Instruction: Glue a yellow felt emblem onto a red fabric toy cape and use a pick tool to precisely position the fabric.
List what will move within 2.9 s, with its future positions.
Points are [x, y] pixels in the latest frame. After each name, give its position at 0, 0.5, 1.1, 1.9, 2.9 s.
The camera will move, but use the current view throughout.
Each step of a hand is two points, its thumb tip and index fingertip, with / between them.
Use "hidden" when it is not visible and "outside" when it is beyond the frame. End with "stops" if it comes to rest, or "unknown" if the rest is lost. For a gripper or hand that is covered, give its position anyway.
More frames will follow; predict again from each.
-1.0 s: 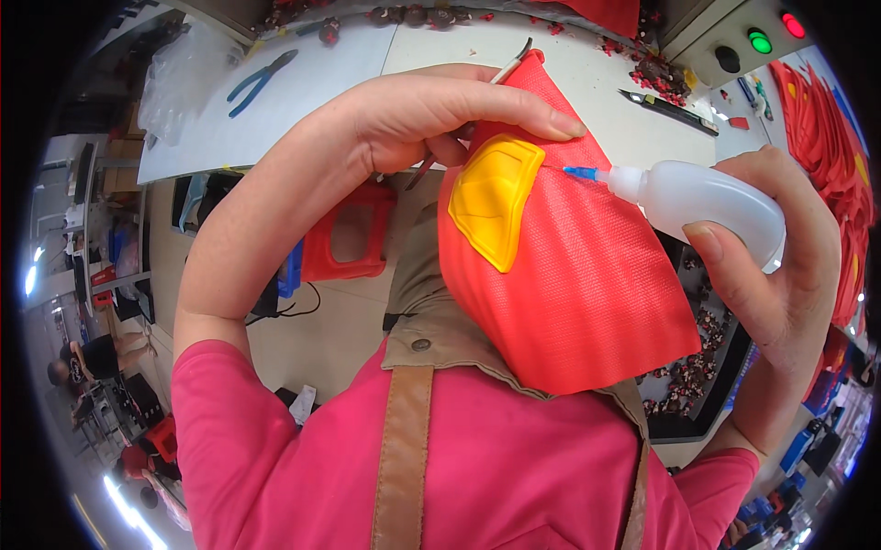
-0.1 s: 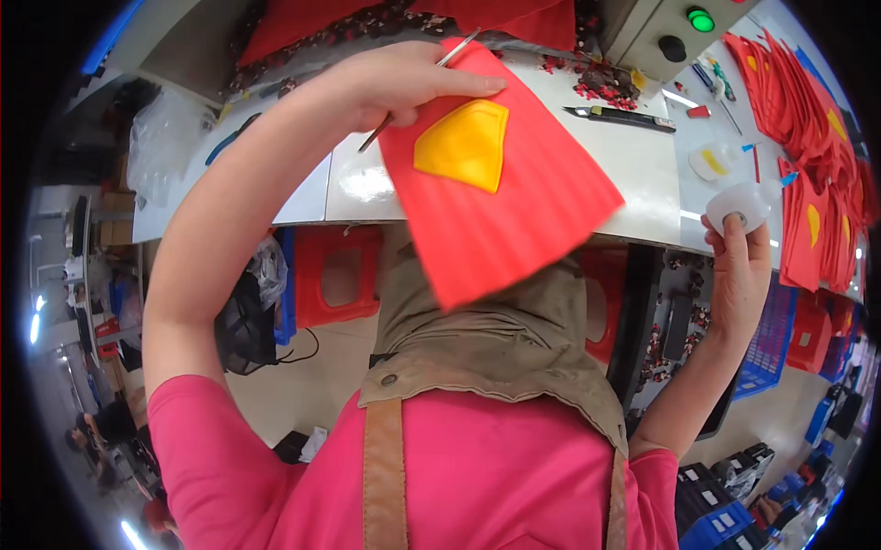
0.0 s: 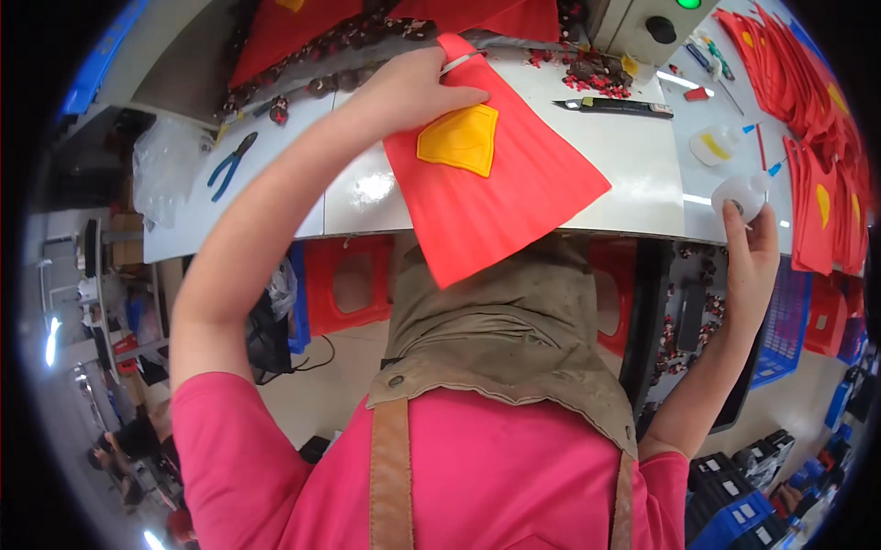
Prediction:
red fabric cape with yellow emblem: [489, 168] [505, 178] stops
white glue bottle with blue needle tip: [742, 194] [739, 190] [767, 199] [772, 191] [772, 191]
thin metal pick tool: [443, 70] [470, 94] [493, 97] [501, 101] [491, 105]
left hand: [489, 100]/[456, 82] [425, 4]/[467, 37] [438, 14]/[483, 59] [443, 32]/[470, 69] [419, 37]/[446, 76]
right hand: [740, 205]/[745, 185] [721, 199]/[731, 196] [751, 201]/[758, 200] [776, 230]/[783, 228] [786, 208]/[785, 202]

